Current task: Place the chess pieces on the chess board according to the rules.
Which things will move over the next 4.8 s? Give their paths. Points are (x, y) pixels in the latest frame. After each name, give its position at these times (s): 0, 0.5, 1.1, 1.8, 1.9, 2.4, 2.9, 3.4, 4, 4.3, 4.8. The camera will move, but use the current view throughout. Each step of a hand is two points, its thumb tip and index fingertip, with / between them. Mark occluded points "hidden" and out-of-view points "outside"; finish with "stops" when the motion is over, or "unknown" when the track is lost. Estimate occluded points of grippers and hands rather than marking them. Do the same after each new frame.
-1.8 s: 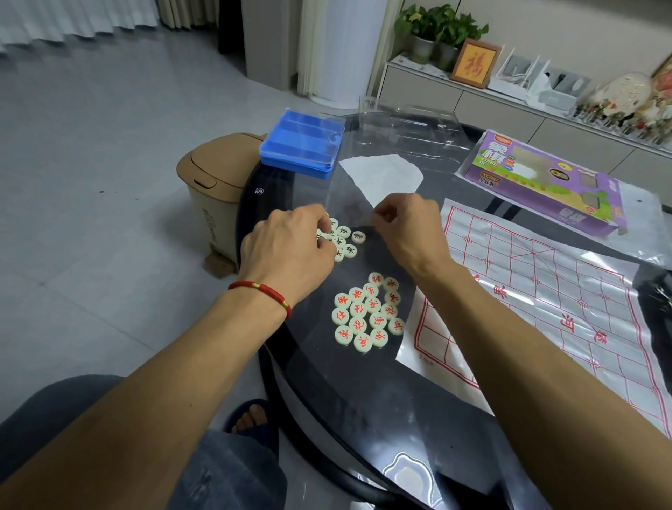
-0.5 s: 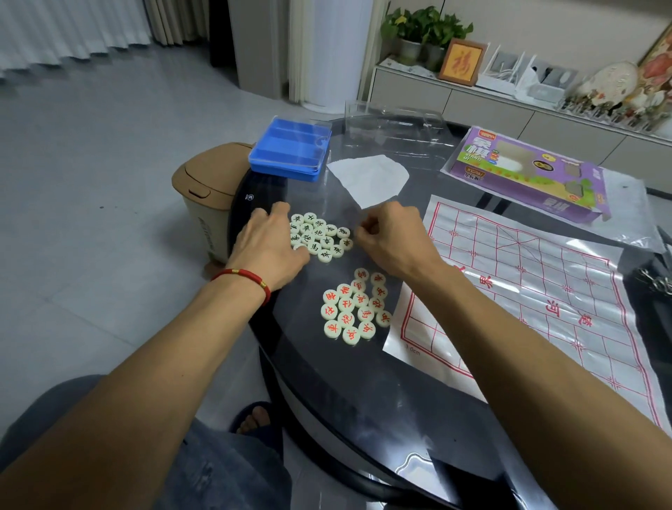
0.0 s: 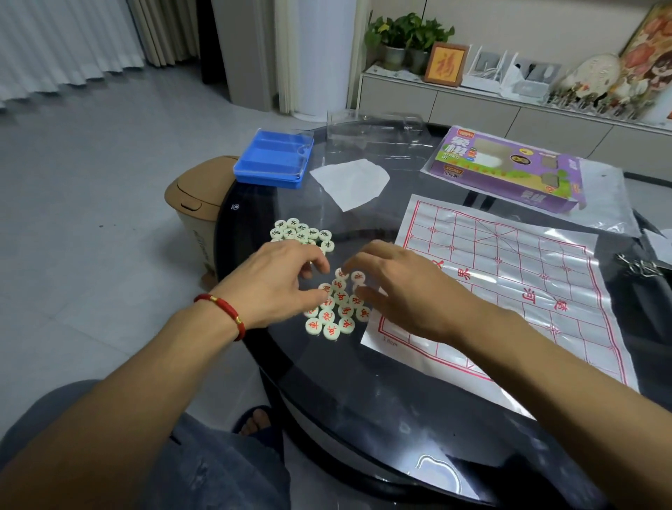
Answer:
left hand: (332, 293)/(330, 270) (340, 346)/(337, 281) (364, 313)/(351, 245) (392, 238)/(379, 206) (383, 229)/(371, 206) (321, 258)/(324, 240) (325, 255)/(326, 236) (322, 265)/(325, 246) (320, 260)/(320, 242) (323, 260)/(326, 243) (327, 261)/(331, 244)
right hand: (351, 286)/(339, 265) (370, 318)/(355, 282) (354, 315)/(351, 296) (506, 255)/(520, 248) (504, 254)/(519, 248) (354, 302)/(354, 272) (358, 291)/(353, 281) (477, 244)/(482, 246) (354, 284)/(344, 273) (388, 247)/(388, 241) (535, 234)/(533, 246)

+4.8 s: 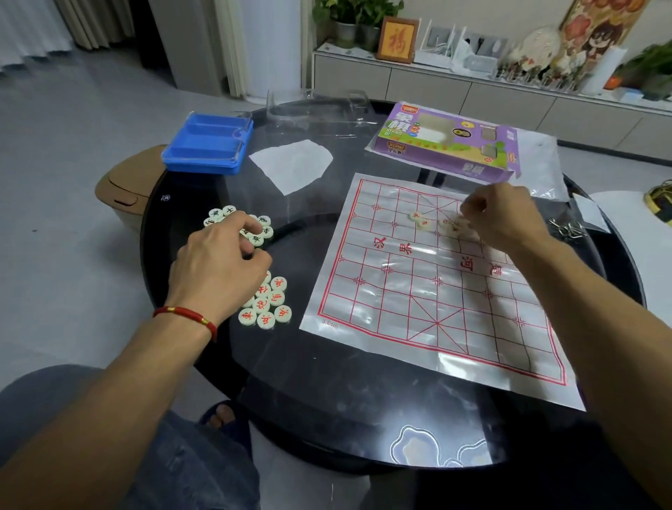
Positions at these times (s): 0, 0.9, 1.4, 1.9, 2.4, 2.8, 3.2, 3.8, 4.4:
left hand: (258, 248)/(262, 230) (229, 270)/(262, 247) (242, 267)/(269, 246) (244, 268)/(270, 244) (252, 267)/(272, 248) (251, 267)/(274, 247) (234, 268)/(270, 252) (240, 271)/(269, 249) (283, 258)/(292, 257)
right hand: (471, 204)/(471, 216) (290, 280)/(282, 276) (297, 279)/(267, 263) (292, 260)/(285, 254) (424, 206)/(421, 198) (366, 221)/(351, 217) (282, 293)/(256, 272) (274, 292)/(276, 282) (404, 207)/(407, 203)

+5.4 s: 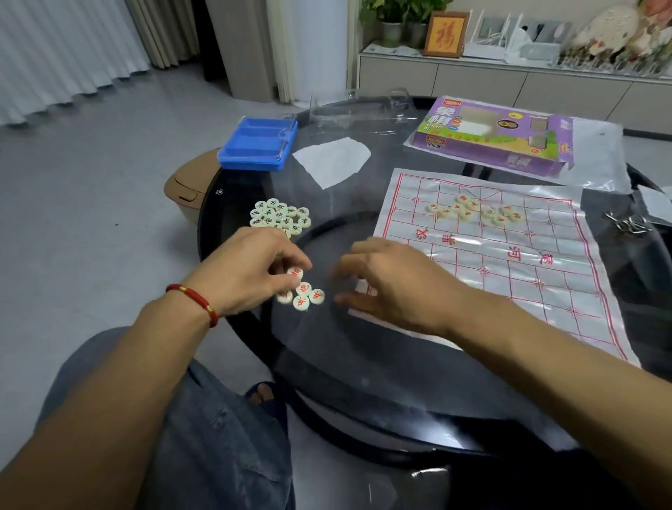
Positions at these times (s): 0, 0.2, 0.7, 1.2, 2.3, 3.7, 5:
left hand: (304, 279)/(315, 264) (300, 275)/(313, 262) (423, 218)/(436, 208) (419, 206)/(436, 201) (297, 287)/(306, 273) (407, 181)/(421, 175) (262, 226)/(271, 214)
right hand: (336, 293)/(333, 278) (311, 300)/(324, 283) (471, 220)/(472, 213) (481, 215)/(470, 205) (314, 286)/(308, 280) (537, 186)/(529, 194) (313, 226)/(323, 235)

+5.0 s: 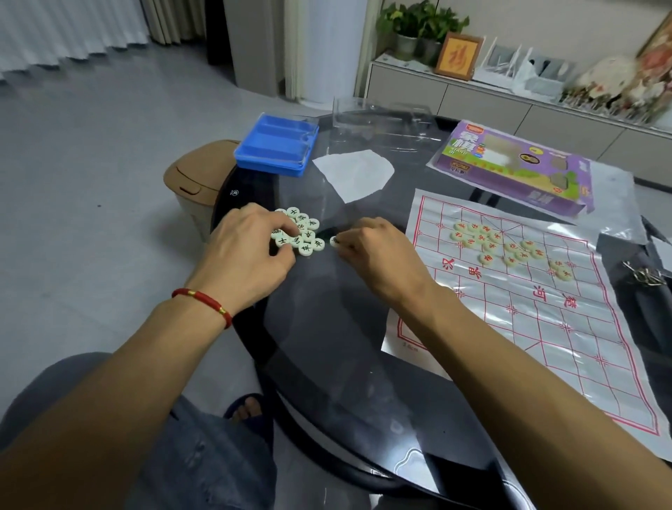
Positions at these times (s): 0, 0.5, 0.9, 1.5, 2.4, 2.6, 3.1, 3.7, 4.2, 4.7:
round chess piece, black character: (335, 242) (380, 251) (411, 272) (456, 302) stops
left hand: (288, 241)/(298, 228) (296, 247)/(311, 236) (282, 235)/(296, 228) (266, 233)/(282, 226) (307, 225)/(311, 219) (325, 247)/(340, 239) (312, 257)/(329, 248) (281, 253)/(284, 221) (275, 256)/(286, 246) (301, 281)/(312, 259)
right hand: (338, 244)/(345, 253) (378, 252)/(380, 246) (452, 298)/(451, 275) (334, 278)/(328, 263) (310, 292)/(305, 278) (370, 276)/(365, 263) (498, 283)/(488, 273) (308, 264)/(298, 237) (326, 267)/(318, 260) (404, 274)/(402, 266)

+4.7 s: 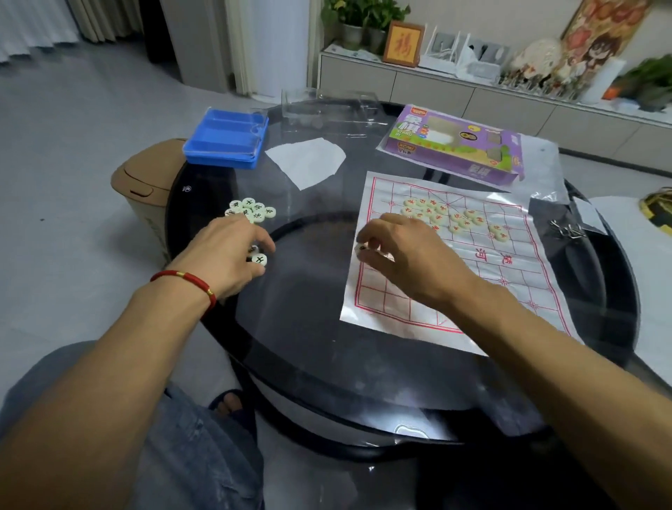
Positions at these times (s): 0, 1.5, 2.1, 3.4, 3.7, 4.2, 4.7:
round chess piece, black character: (258, 260) (413, 293) hidden hidden (413, 294) stops
left hand: (264, 266)/(273, 245) (426, 293)/(428, 277) (242, 219)/(258, 202) (297, 247)/(305, 234) (393, 257)/(408, 232) (334, 235)/(349, 222) (235, 220)/(237, 193)
right hand: (359, 248)/(358, 241) (468, 278)/(460, 270) (292, 232)/(277, 212) (348, 250)/(343, 239) (470, 265)/(464, 253) (483, 241)/(476, 251) (279, 227)/(274, 213)

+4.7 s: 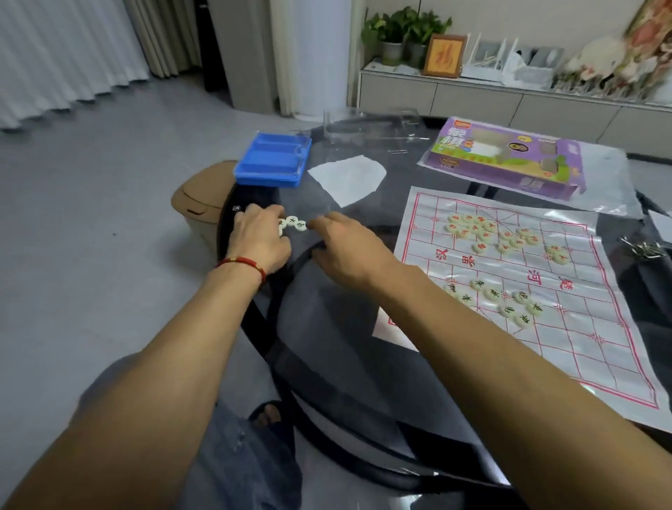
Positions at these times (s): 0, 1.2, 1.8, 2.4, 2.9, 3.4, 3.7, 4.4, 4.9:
round chess piece, black character: hidden hidden (476, 295) (476, 295) (476, 295) (476, 295) (486, 288) (566, 322) (560, 325)
left hand: (278, 238)/(279, 212) (429, 272)/(434, 254) (429, 268)/(437, 251) (374, 262)/(386, 248) (391, 243)/(402, 238) (406, 247)/(411, 244) (432, 269)/(439, 263) (442, 282)/(452, 271) (439, 285)/(447, 269)
right hand: (319, 246)/(315, 231) (485, 312)/(479, 300) (548, 287)/(535, 279) (525, 298)/(513, 289) (537, 263)/(525, 252) (517, 286)/(505, 271) (481, 286)/(476, 267) (570, 335)/(551, 310) (559, 332)/(549, 316)

